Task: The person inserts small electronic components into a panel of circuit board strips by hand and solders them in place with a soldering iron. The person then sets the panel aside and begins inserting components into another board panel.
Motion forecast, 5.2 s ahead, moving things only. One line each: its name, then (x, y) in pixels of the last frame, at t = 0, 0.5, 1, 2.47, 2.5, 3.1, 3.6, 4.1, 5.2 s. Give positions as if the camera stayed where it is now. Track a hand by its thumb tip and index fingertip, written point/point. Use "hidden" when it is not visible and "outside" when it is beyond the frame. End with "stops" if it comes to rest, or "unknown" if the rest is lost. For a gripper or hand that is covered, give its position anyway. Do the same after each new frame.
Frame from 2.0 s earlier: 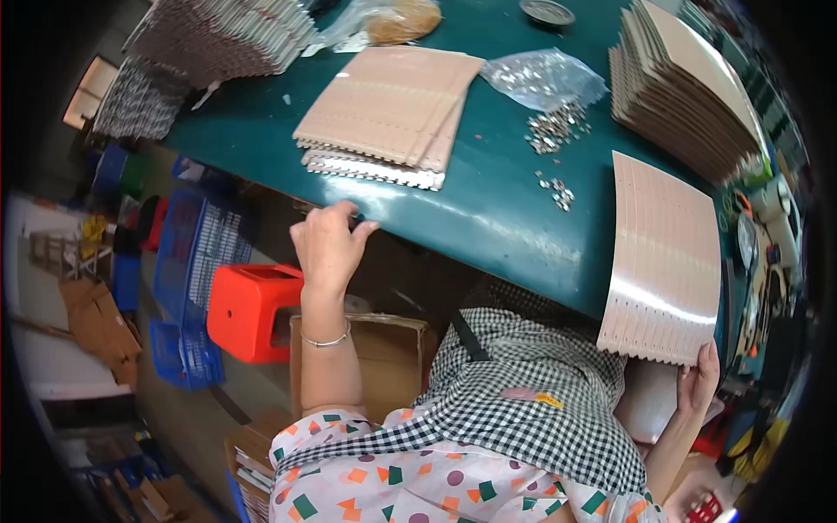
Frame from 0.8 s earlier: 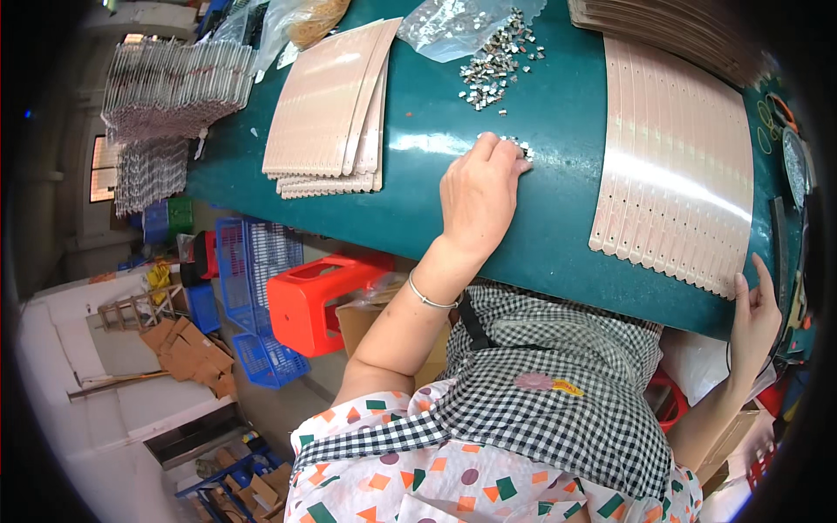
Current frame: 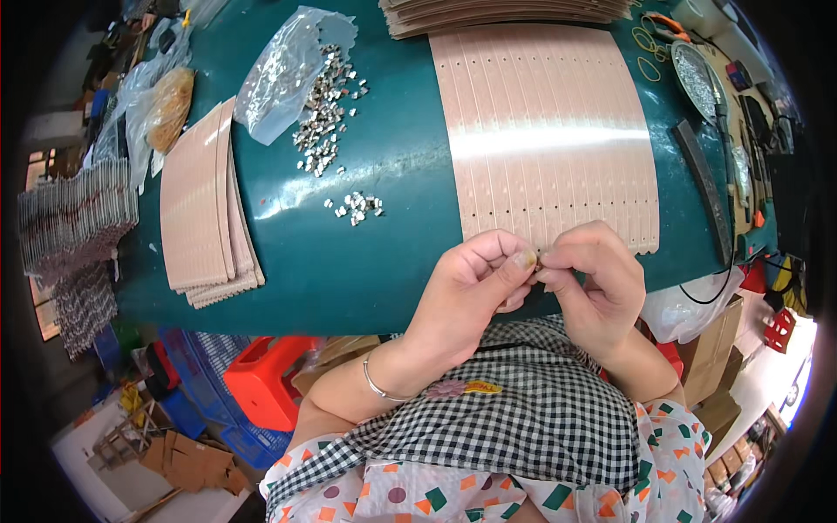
small metal component: (538, 260) (560, 260) (654, 203) stops
small metal component: hidden hidden hidden (561, 257) (565, 255) (644, 198) (656, 195) (649, 198) hidden
small metal component: hidden hidden hidden hidden hidden hidden (366, 198) (391, 208) (629, 216)
left hand: (526, 252)/(536, 260) (542, 259)/(552, 254) (377, 216)/(371, 194) (535, 261)/(541, 247) (542, 265)/(548, 250) (390, 207)/(384, 190) (354, 200)/(353, 193) (384, 213)/(383, 198) (465, 233)/(460, 203)
right hand: (538, 267)/(547, 258) (568, 261)/(577, 257) (664, 207)/(666, 201) (594, 249)/(597, 237) (571, 261)/(575, 249) (656, 205)/(657, 201) (658, 203)/(663, 197) (652, 203)/(655, 198) (625, 223)/(632, 216)

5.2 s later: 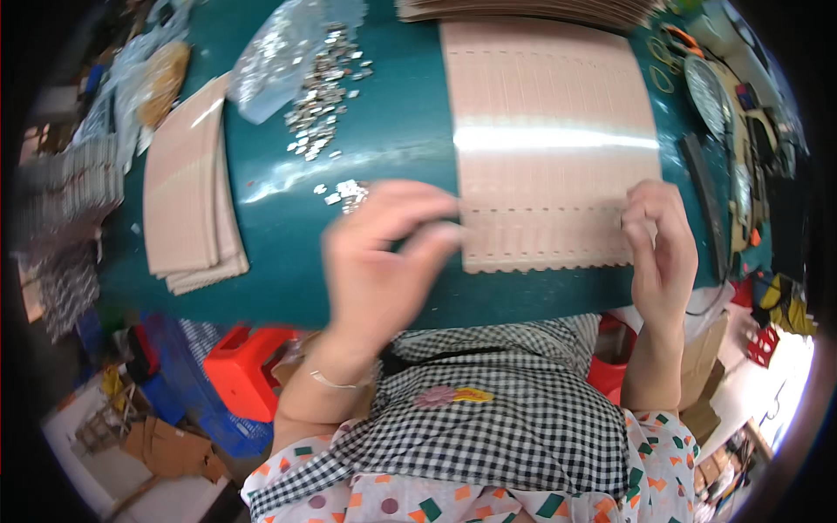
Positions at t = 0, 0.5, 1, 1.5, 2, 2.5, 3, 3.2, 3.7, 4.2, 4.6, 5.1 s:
small metal component: hidden hidden hidden (522, 258) (631, 208) (619, 209) (619, 210) (611, 210) hidden hidden hidden hidden
small metal component: hidden hidden hidden hidden hidden hidden (409, 226) (418, 239) (530, 271) (625, 204) (609, 210) (599, 209)
left hand: (452, 233)/(448, 201) (349, 196)/(338, 189) (356, 197)/(354, 185) (509, 257)/(513, 244) (351, 193)/(344, 174) (358, 197)/(352, 182) (401, 233)/(397, 218) (416, 244)/(414, 229) (511, 279)/(521, 266) (344, 194)/(336, 179) (348, 193)/(336, 187) (382, 212)/(389, 202)
right hand: (619, 230)/(628, 223) (637, 211)/(643, 206) (629, 211)/(635, 205) (552, 273)/(561, 259) (641, 213)/(645, 205) (629, 212)/(634, 206) (627, 211)/(633, 205) (622, 211)/(629, 205) (567, 268)/(579, 250) (638, 206)/(642, 200) (617, 212)/(623, 206) (609, 213)/(614, 204)

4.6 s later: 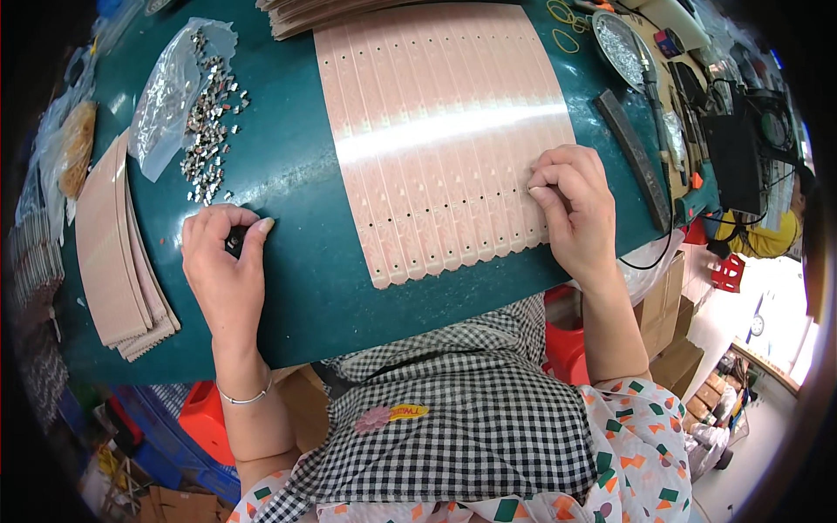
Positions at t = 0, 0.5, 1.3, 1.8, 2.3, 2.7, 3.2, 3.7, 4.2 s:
small metal component: hidden (299, 233) (518, 190) (513, 189) (513, 191) hidden hidden hidden hidden
small metal component: hidden hidden hidden hidden (382, 255) (427, 266) (508, 191) (499, 191) hidden
small metal component: hidden hidden hidden hidden hidden hidden hidden (261, 229) (373, 253)
left hand: (257, 225)/(244, 222) (285, 242)/(290, 230) (291, 248)/(284, 224) (258, 239)/(250, 229) (366, 259)/(364, 242) (401, 262)/(418, 258) (250, 245)/(236, 224) (255, 236)/(249, 227) (365, 260)/(359, 232)
right hand: (540, 189)/(544, 181) (530, 191)/(534, 181) (530, 194)/(534, 186) (524, 190)/(527, 182) (518, 201)/(524, 185) (435, 274)/(439, 264) (520, 193)/(523, 185) (513, 190)/(514, 183) (483, 215)/(478, 200)

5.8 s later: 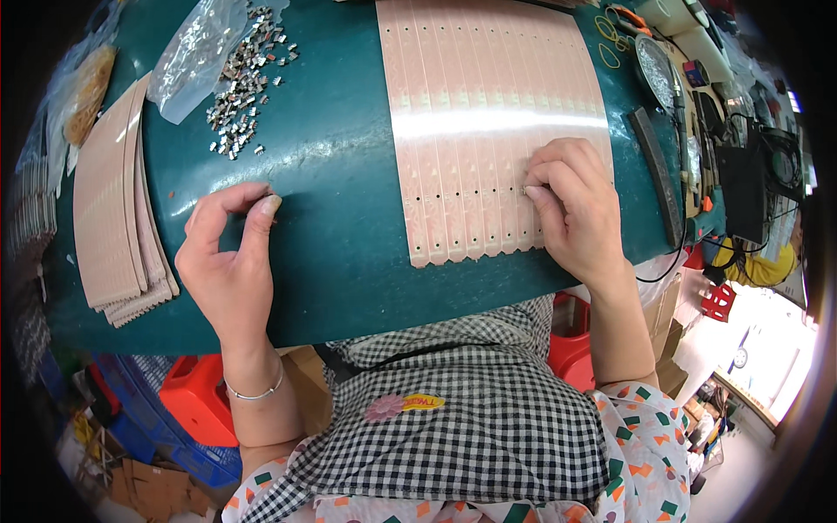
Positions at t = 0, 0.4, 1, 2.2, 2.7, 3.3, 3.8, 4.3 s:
small metal component: hidden (288, 201) (401, 231) (512, 188) (508, 191) hidden hidden hidden
small metal component: hidden hidden hidden hidden (414, 255) (460, 256) (494, 190) (497, 190)
left hand: (263, 201)/(258, 191) (284, 206)/(277, 188) (381, 238)/(388, 218) (278, 213)/(269, 206) (404, 256)/(396, 242) (441, 260)/(452, 257) (268, 228)/(261, 215) (271, 221)/(266, 212)
right hand: (537, 191)/(540, 183) (537, 189)/(540, 182) (531, 202)/(533, 188) (520, 190)/(526, 182) (515, 197)/(522, 186) (467, 261)/(479, 251) (504, 193)/(508, 185) (507, 190)/(509, 183)

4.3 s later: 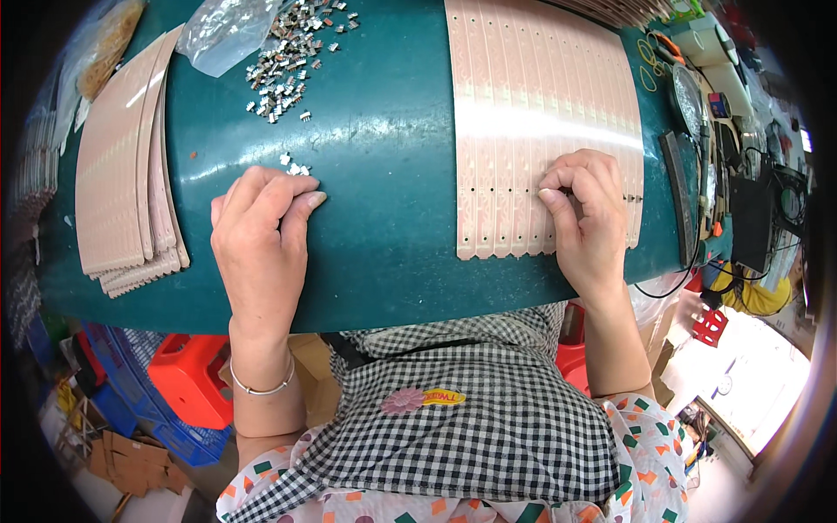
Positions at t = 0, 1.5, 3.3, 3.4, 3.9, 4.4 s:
small metal component: hidden (484, 248) (530, 190) (529, 190) (523, 193) hidden
left hand: (306, 194)/(302, 183) (459, 256)/(471, 242) (294, 185)/(283, 178) (295, 184)/(285, 178) (310, 187)/(298, 176) (306, 179)/(304, 179)

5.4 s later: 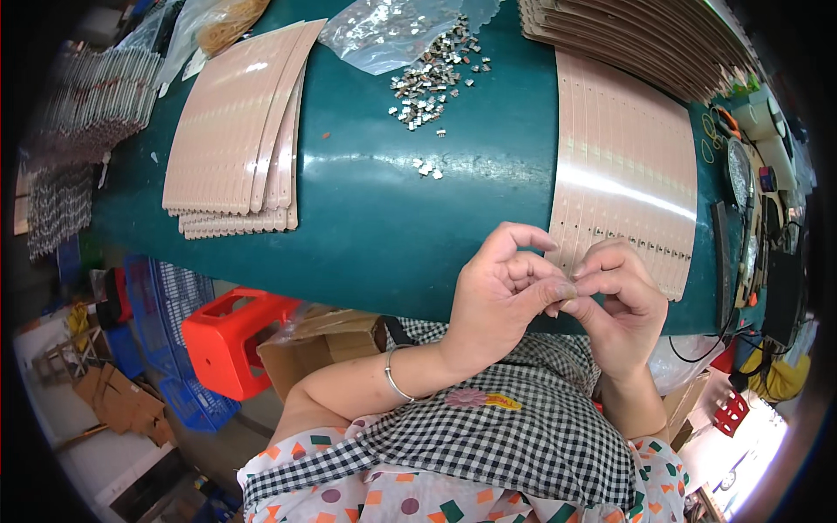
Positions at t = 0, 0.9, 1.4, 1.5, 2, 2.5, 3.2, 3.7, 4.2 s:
small metal component: (573, 286) (599, 233) (589, 229) (589, 229) (588, 230) (588, 230) hidden hidden hidden
small metal component: hidden hidden hidden hidden (513, 214) (571, 273) (575, 227) (572, 225) hidden
left hand: (559, 282)/(546, 242) (429, 183)/(434, 150) (437, 183)/(431, 166) (436, 182)/(432, 167) (495, 212)/(501, 211) (563, 256)/(565, 266) (428, 188)/(421, 172) (428, 181)/(425, 173) (518, 226)/(519, 212)
right hand: (560, 300)/(575, 287) (606, 239)/(611, 232) (597, 234)/(600, 230) (596, 233)/(599, 228) (601, 235)/(608, 227) (569, 277)/(581, 271) (586, 230)/(590, 225) (584, 232)/(586, 226) (565, 250)/(577, 235)

